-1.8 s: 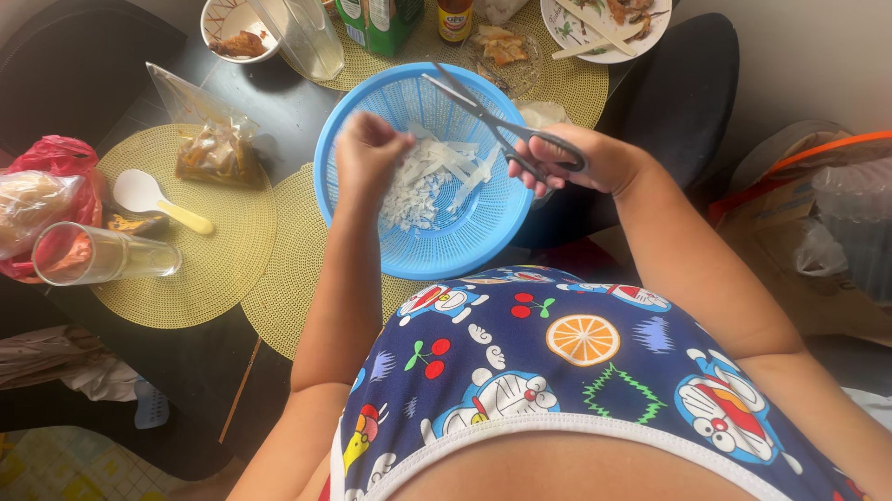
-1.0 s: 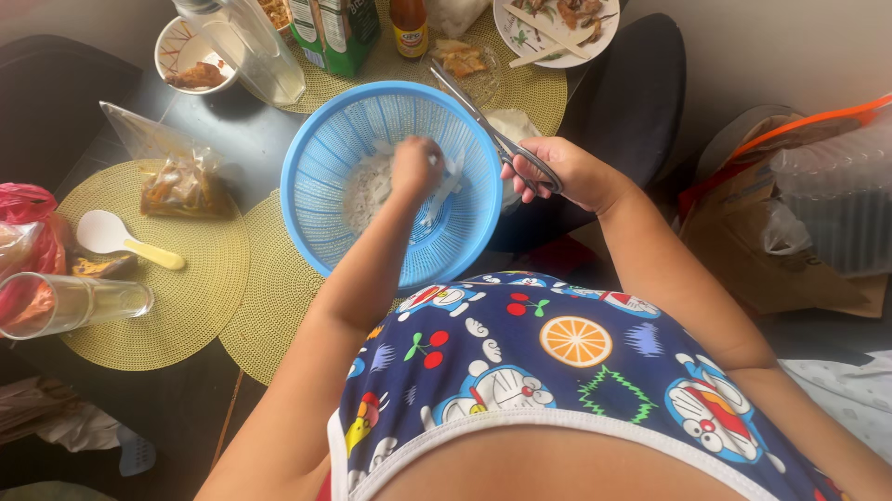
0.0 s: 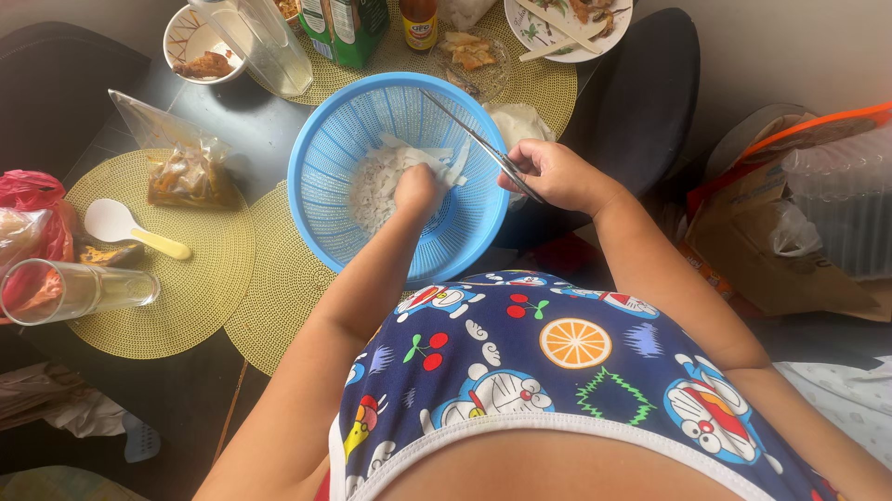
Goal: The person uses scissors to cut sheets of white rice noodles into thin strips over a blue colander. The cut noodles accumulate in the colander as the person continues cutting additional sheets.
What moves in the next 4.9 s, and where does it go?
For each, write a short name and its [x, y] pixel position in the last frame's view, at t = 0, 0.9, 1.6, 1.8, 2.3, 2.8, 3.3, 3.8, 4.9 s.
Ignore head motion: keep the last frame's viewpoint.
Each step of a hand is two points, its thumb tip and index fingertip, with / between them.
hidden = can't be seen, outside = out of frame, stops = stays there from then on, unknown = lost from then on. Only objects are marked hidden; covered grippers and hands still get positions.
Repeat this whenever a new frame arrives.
black-handled scissors: [485, 146] [488, 161] [497, 166] [484, 174] [478, 174] [470, 178] [478, 170] [488, 162] [497, 161]
left hand: [445, 180]/[431, 179] [405, 153]/[394, 152] [396, 151]/[370, 140] [398, 140]/[374, 138] [399, 143]/[371, 138] [390, 140]/[353, 131] [381, 162]/[362, 144] [401, 152]/[395, 131] [423, 127]/[406, 114]
right hand: [506, 179]/[503, 176] [514, 190]/[519, 193] [510, 187]/[513, 193] [499, 195]/[496, 200] [495, 198]/[497, 204] [487, 200]/[491, 203] [492, 189]/[494, 199] [500, 185]/[503, 196] [503, 180]/[509, 190]

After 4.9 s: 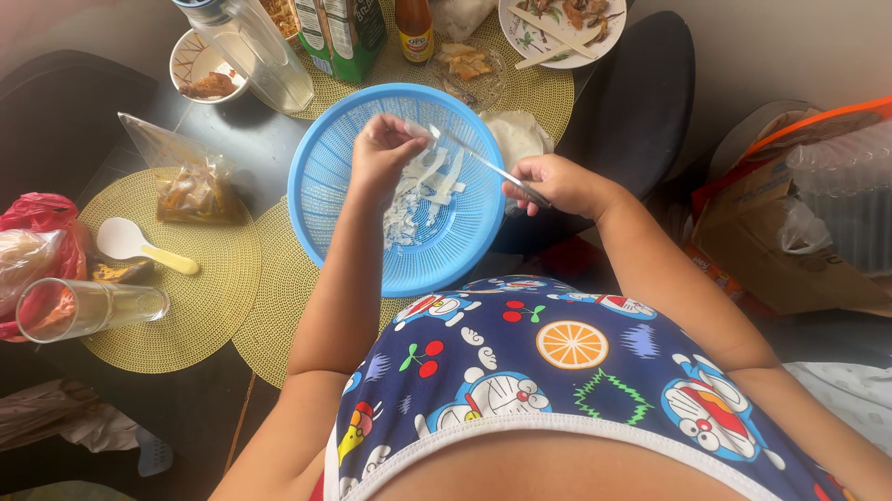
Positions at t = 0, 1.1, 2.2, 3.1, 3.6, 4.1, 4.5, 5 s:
black-handled scissors: [495, 170] [471, 176] [476, 179] [453, 180] [457, 183] [463, 173] [459, 171] [445, 176]
white rice noodle strip: [424, 132] [395, 156] [395, 159] [393, 149] [396, 144] [396, 140] [389, 149] [361, 147]
left hand: [422, 138]/[404, 126] [397, 175]/[394, 153] [381, 175]/[383, 166] [388, 177]/[388, 157] [396, 178]/[393, 151] [395, 169]/[391, 152] [374, 170]/[375, 152] [364, 175]/[359, 160]
right hand: [502, 188]/[509, 198] [487, 198]/[487, 205] [493, 197]/[491, 200] [478, 202]/[472, 218] [477, 202]/[470, 214] [487, 190]/[476, 207] [492, 192]/[479, 198] [477, 191]/[462, 210]

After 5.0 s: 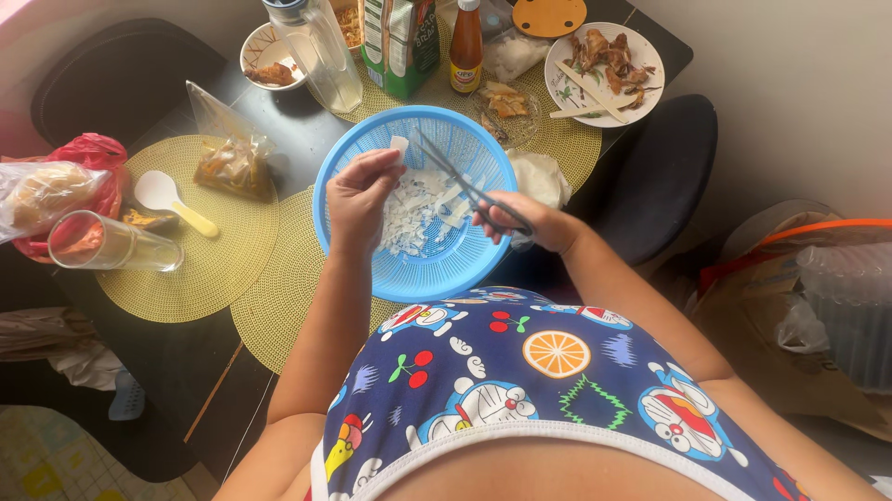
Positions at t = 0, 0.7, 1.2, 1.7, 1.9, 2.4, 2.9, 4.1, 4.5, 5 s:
black-handled scissors: [468, 186] [454, 185] [472, 182] [473, 183] [474, 191] [474, 184] [493, 173] [484, 190] [487, 187] [499, 184]
white rice noodle strip: [399, 145] [405, 143] [406, 146] [407, 151] [409, 162] [417, 137] [428, 148] [424, 142] [430, 145] [442, 152]
left hand: [396, 170]/[395, 156] [405, 168]/[404, 153] [400, 171]/[403, 158] [395, 181]/[406, 162] [394, 182]/[409, 165] [416, 165]/[418, 148] [412, 169]/[418, 153] [414, 165]/[420, 149] [425, 170]/[424, 158] [429, 169]/[434, 158]
right hand: [495, 205]/[477, 222] [476, 209]/[465, 217] [494, 205]/[482, 210] [500, 208]/[488, 214] [495, 212]/[495, 214] [491, 208]/[483, 216] [508, 200]/[491, 200] [506, 210]/[491, 218] [509, 211]/[495, 219] [522, 209]/[505, 214]

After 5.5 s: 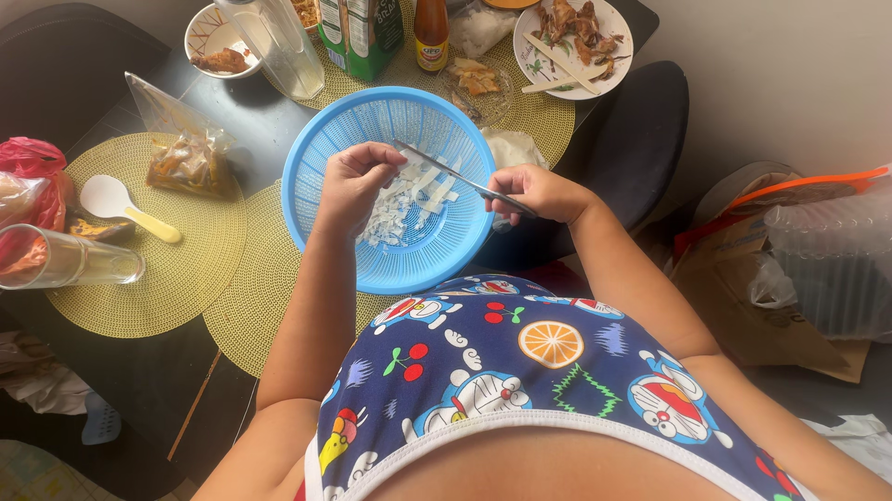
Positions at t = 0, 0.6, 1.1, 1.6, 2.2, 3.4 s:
black-handled scissors: [471, 184] [459, 180] [453, 185] [467, 184] [459, 183] [467, 184]
left hand: [397, 168]/[401, 161] [402, 160]/[400, 151] [400, 155]/[380, 143] [393, 159]/[385, 150] [390, 160]/[373, 149] [399, 157]/[367, 146]
right hand: [493, 203]/[489, 207] [477, 206]/[475, 211] [468, 212]/[469, 214] [481, 205]/[478, 205] [478, 207]/[480, 209] [485, 207]/[481, 212]

